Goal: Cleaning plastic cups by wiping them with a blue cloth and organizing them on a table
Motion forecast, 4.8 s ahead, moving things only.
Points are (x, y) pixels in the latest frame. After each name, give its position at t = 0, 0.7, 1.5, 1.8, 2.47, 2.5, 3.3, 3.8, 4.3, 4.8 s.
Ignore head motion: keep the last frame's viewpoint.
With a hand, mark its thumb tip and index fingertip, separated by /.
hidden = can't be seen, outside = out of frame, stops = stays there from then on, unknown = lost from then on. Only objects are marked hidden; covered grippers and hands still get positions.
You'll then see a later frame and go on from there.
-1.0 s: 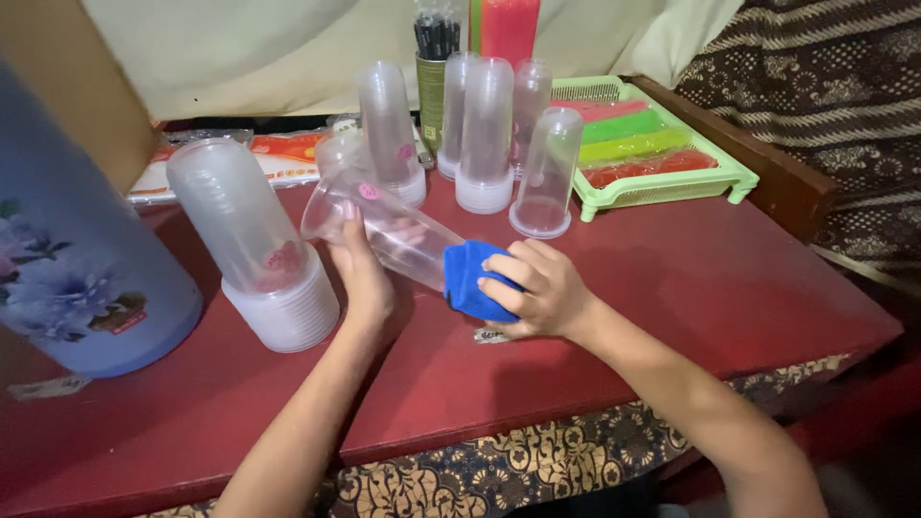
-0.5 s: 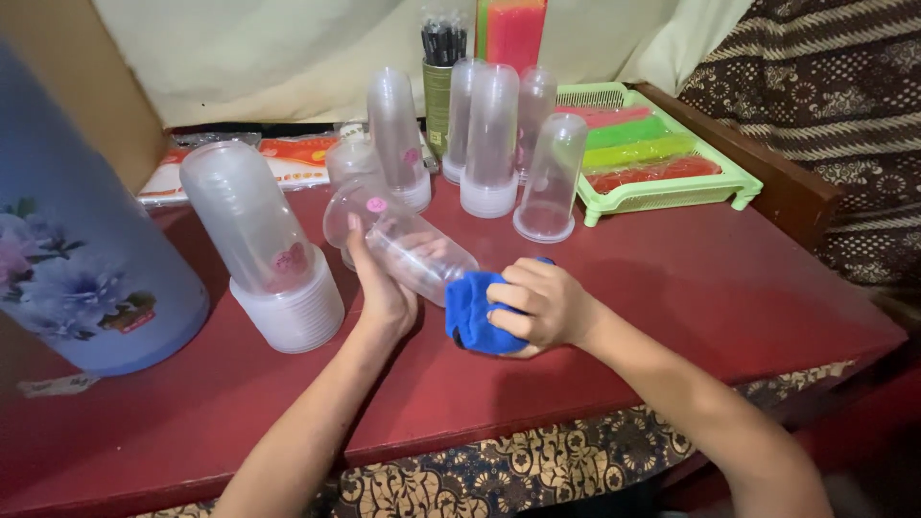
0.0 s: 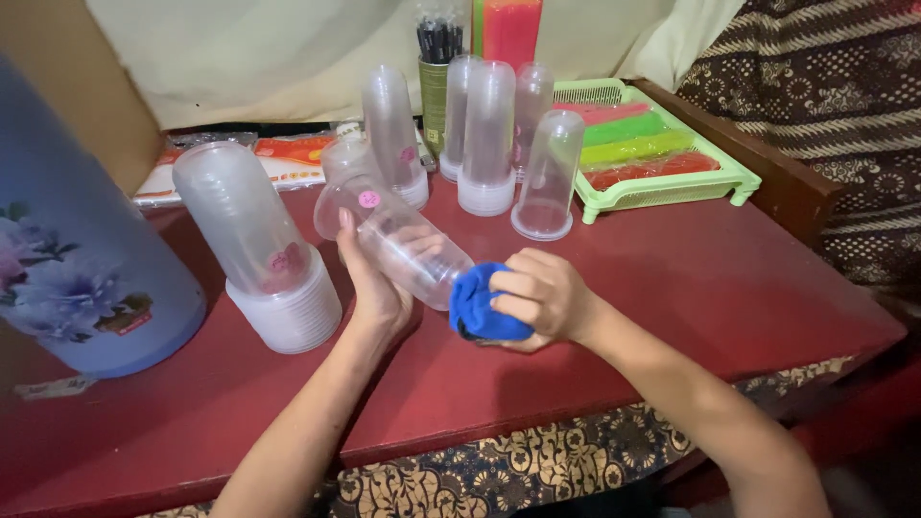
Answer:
clear plastic cup with pink sticker: (391, 239) (393, 244) (424, 251) (423, 236) (445, 196) (445, 196) (472, 216) (478, 230) stops
blue cloth: (489, 302) (485, 331) (541, 295) stops
left hand: (339, 217)/(391, 207) (343, 216)/(387, 209) (390, 222)/(410, 218) (358, 217)/(409, 213) (421, 225)/(415, 195) (421, 224)/(415, 195) (443, 239)/(453, 251) (442, 243)/(460, 271) stops
right hand: (501, 349)/(493, 305) (485, 343)/(457, 311) (494, 260)/(465, 248) (472, 285)/(463, 234) (474, 278)/(486, 197) (473, 282)/(486, 197) (495, 258)/(503, 197) (495, 264)/(506, 207) (494, 263)/(505, 208) (489, 268)/(504, 211)

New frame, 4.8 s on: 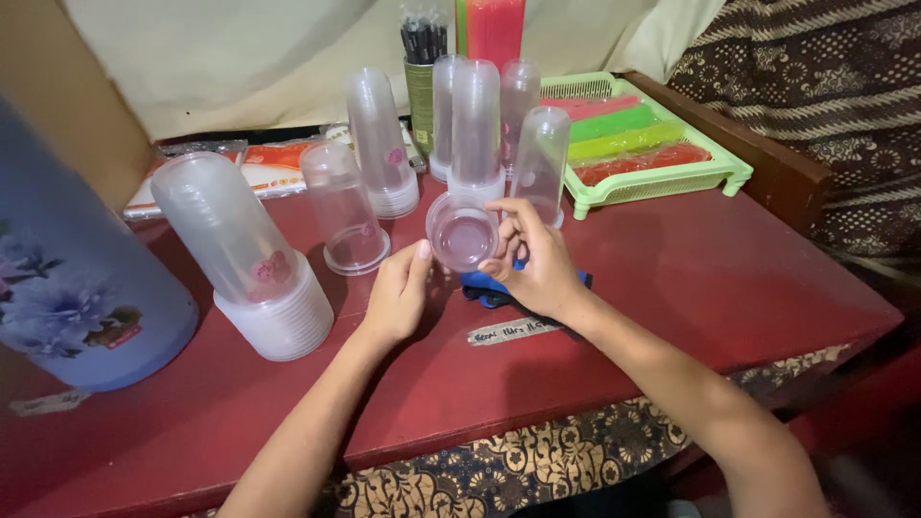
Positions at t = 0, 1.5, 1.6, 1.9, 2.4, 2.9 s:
clear plastic cup with pink sticker: (466, 235) (444, 192) (446, 193) (443, 199) (416, 207) (440, 221)
left hand: (425, 245)/(445, 276) (443, 252)/(411, 213) (448, 256)/(414, 213) (451, 256)/(403, 207) (452, 242)/(406, 217) (460, 259)/(417, 215)
right hand: (474, 267)/(489, 211) (459, 274)/(473, 196) (462, 274)/(472, 199) (464, 280)/(470, 202) (483, 251)/(482, 203) (506, 186)/(487, 192)

